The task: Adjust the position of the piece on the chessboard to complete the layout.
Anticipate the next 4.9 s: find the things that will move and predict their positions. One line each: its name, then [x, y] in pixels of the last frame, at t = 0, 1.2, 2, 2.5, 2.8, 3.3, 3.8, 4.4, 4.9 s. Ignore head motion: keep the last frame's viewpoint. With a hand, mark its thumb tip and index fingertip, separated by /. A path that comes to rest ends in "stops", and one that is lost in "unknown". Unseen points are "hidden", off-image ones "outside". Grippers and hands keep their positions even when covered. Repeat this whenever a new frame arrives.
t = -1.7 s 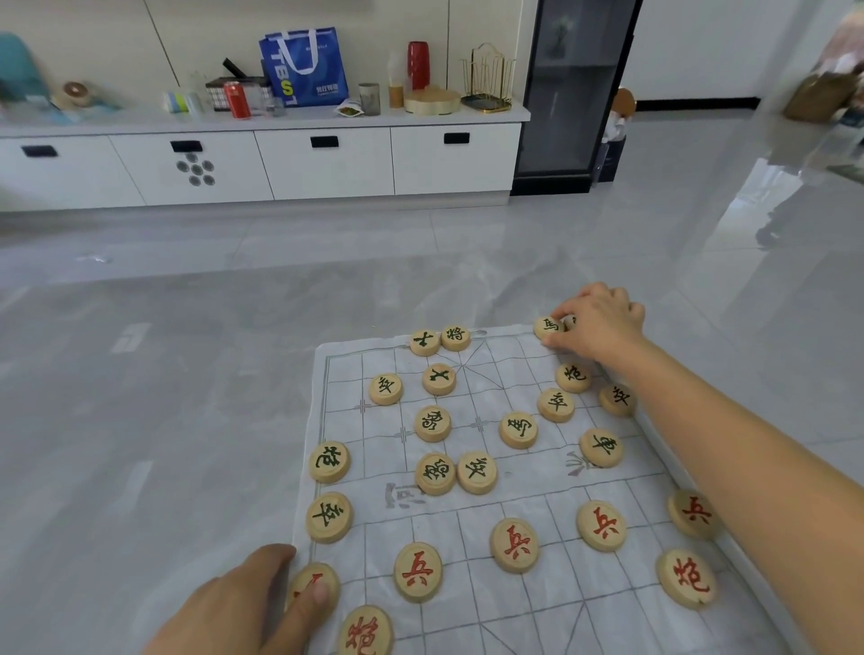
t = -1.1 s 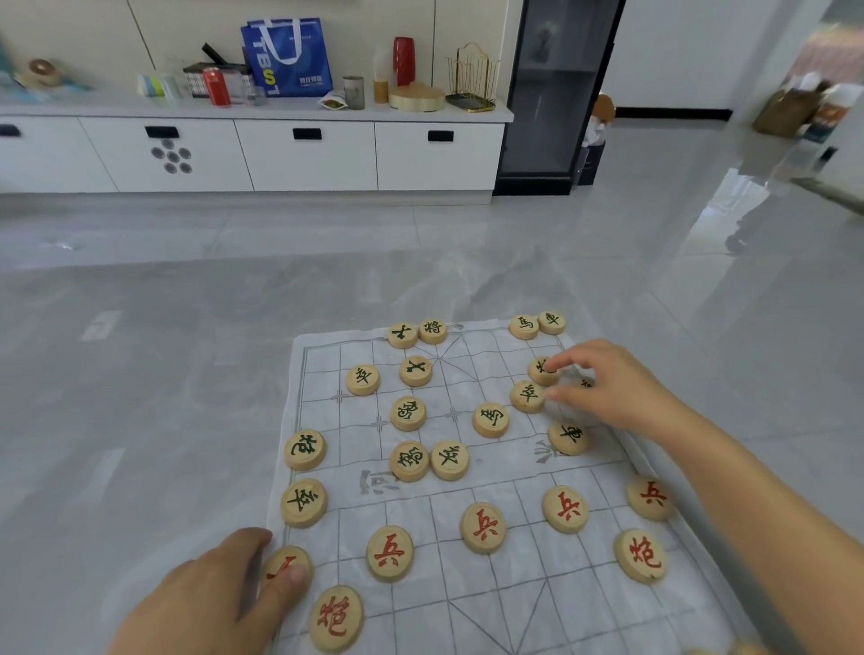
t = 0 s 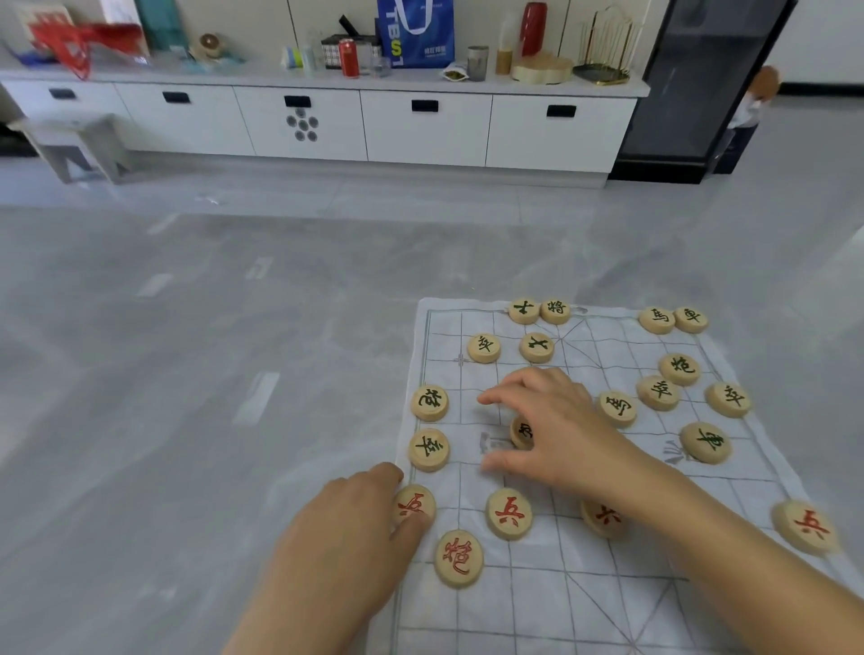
wooden black elephant piece (象): [530, 386] [530, 386] [534, 380] [635, 310] [617, 315] stops
wooden black advisor piece (士): [536, 346] [536, 346] [536, 346] [536, 346] [536, 346] [536, 346] [536, 346] [552, 341] [585, 308]
left hand: [430, 480]/[406, 459] [441, 491]/[418, 436] [440, 481]/[416, 439] [448, 473]/[417, 428] stops
right hand: [474, 451]/[468, 385] [774, 440]/[779, 409] [517, 384]/[531, 359] [629, 314]/[632, 289] [612, 319]/[611, 295] [640, 349]/[645, 304] [605, 352]/[604, 318] [538, 346]/[553, 329] [578, 312]/[577, 290]

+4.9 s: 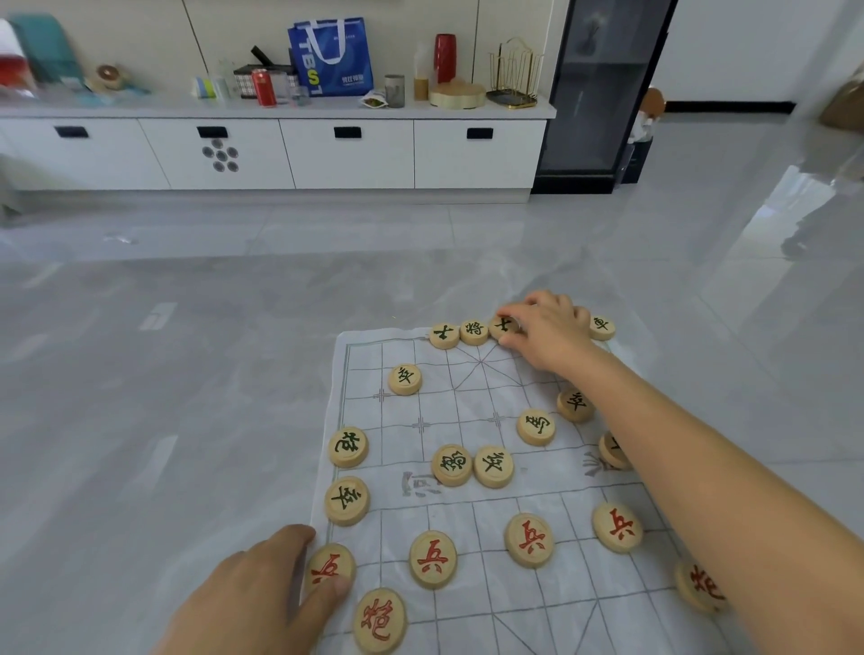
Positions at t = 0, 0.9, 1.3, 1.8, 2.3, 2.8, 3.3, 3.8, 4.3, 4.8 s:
wooden black chariot piece (車): [613, 450] [613, 450] [613, 450] [613, 450] [578, 403] [362, 335] [343, 345] stops
left hand: [356, 524]/[329, 481] [361, 531]/[331, 521] [358, 527]/[334, 520] [361, 521]/[335, 515] [361, 532]/[334, 529] [348, 536]/[323, 513] [357, 549]/[329, 516] [347, 566]/[325, 522] [333, 572]/[316, 513] [338, 568]/[318, 487]
right hand: [498, 331]/[496, 309] [703, 429]/[698, 395] [638, 410]/[640, 379] [620, 418]/[618, 395] [560, 411]/[567, 379] [361, 337]/[361, 314] [393, 325]/[396, 291] [402, 405]/[399, 386] [409, 450]/[404, 416] [509, 461]/[505, 424]

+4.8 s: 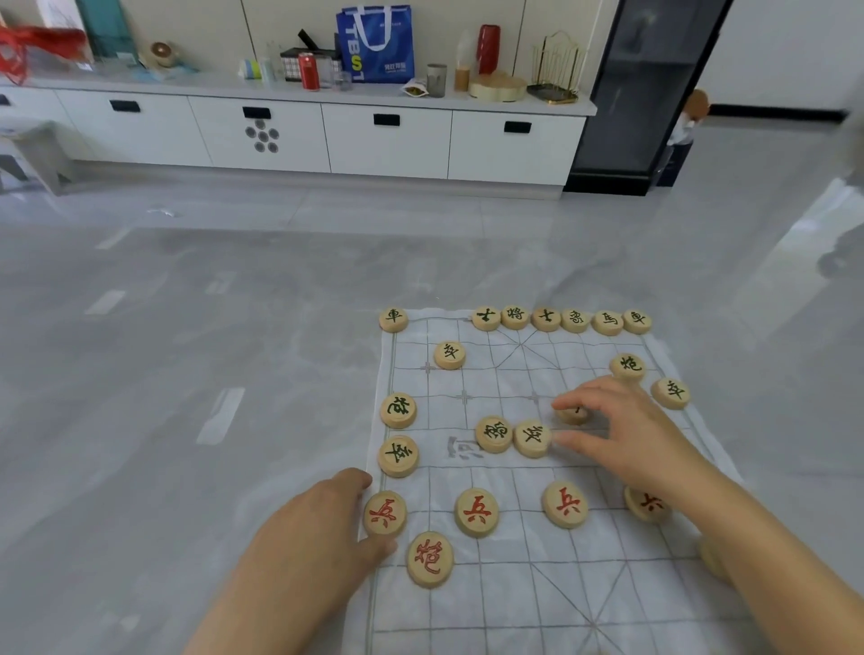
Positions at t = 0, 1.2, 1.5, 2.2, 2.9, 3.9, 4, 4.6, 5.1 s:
wooden black elephant piece (象): [493, 434] [495, 433] [477, 425] [450, 309] [456, 316] stops
left hand: [396, 508]/[377, 439] [500, 425]/[482, 383] [487, 433]/[487, 396] [461, 315]/[446, 292] [521, 416]/[512, 375] [507, 515]/[485, 467] [480, 511]/[464, 463] [419, 497]/[414, 461] [376, 454]/[359, 424]
right hand: [549, 432]/[546, 400] [642, 541]/[650, 502] [663, 528]/[655, 501] unknown

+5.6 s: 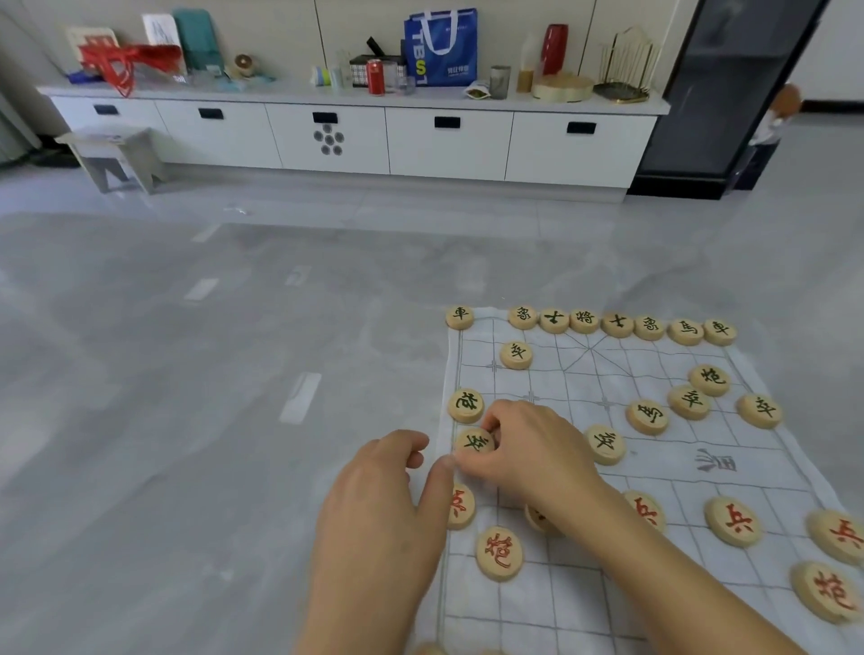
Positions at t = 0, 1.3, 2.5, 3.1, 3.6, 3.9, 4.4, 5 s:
wooden black soldier piece (卒): [474, 444] [534, 398] stops
wooden black cannon piece (炮): [466, 405] [466, 405] [493, 363] stops
wooden black soldier piece (卒): [516, 355] [516, 355] [516, 355] [465, 369] [446, 393] stops
wooden black soldier piece (卒): [603, 444] [603, 444] [603, 444] [603, 444] [603, 444] [603, 444] [719, 380] [709, 448]
left hand: [443, 437]/[426, 409] [475, 455]/[451, 415] [471, 459]/[445, 418] [476, 462]/[449, 420] [482, 463]/[454, 423] [496, 466]/[468, 431] [487, 464]/[461, 431] [511, 475]/[481, 444]
right hand: [458, 445]/[482, 429] [488, 399]/[491, 363] [495, 369]/[483, 343] [460, 372]/[462, 348] [585, 353]/[587, 338] [593, 463]/[598, 417] [709, 390]/[727, 362] [674, 443]/[677, 397]

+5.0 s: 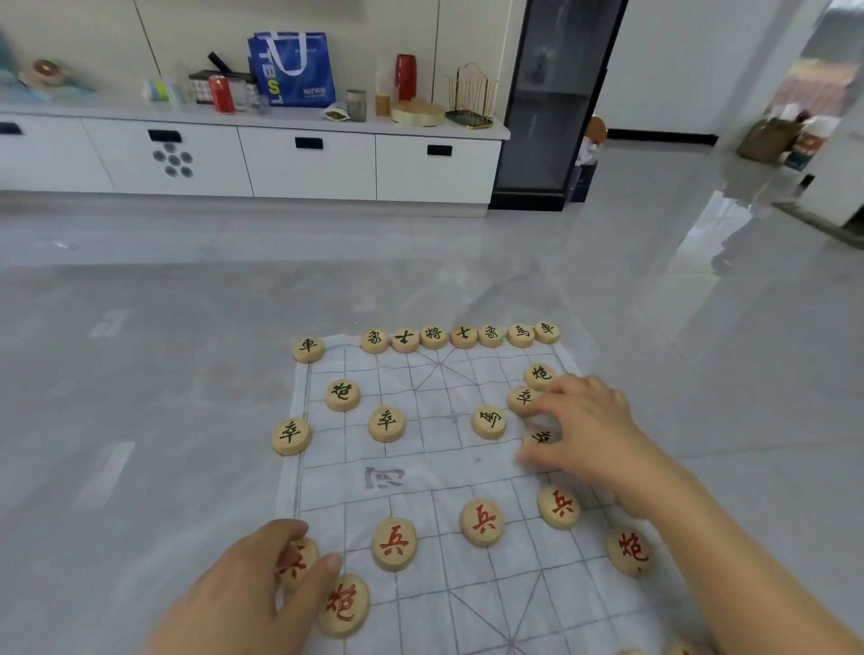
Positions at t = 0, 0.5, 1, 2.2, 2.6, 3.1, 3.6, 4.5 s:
wooden black soldier piece (卒): [540, 440] hidden hidden [541, 441] [541, 441] [541, 441] [541, 441] [451, 409]
wooden black horse piece (馬): [489, 421] [374, 344] [345, 340] stops
left hand: [342, 519]/[317, 489] [328, 515]/[304, 474] [304, 518]/[280, 473] [328, 524]/[308, 485] [324, 523]/[297, 494] [319, 515]/[294, 490] [323, 520]/[296, 497] [318, 506]/[294, 479]
right hand: [511, 442]/[513, 398] [360, 353]/[367, 327] [329, 347]/[346, 321] [547, 416]/[554, 405] [527, 448]/[539, 404] [529, 454]/[545, 416] [528, 455]/[543, 415] [448, 418]/[439, 381]

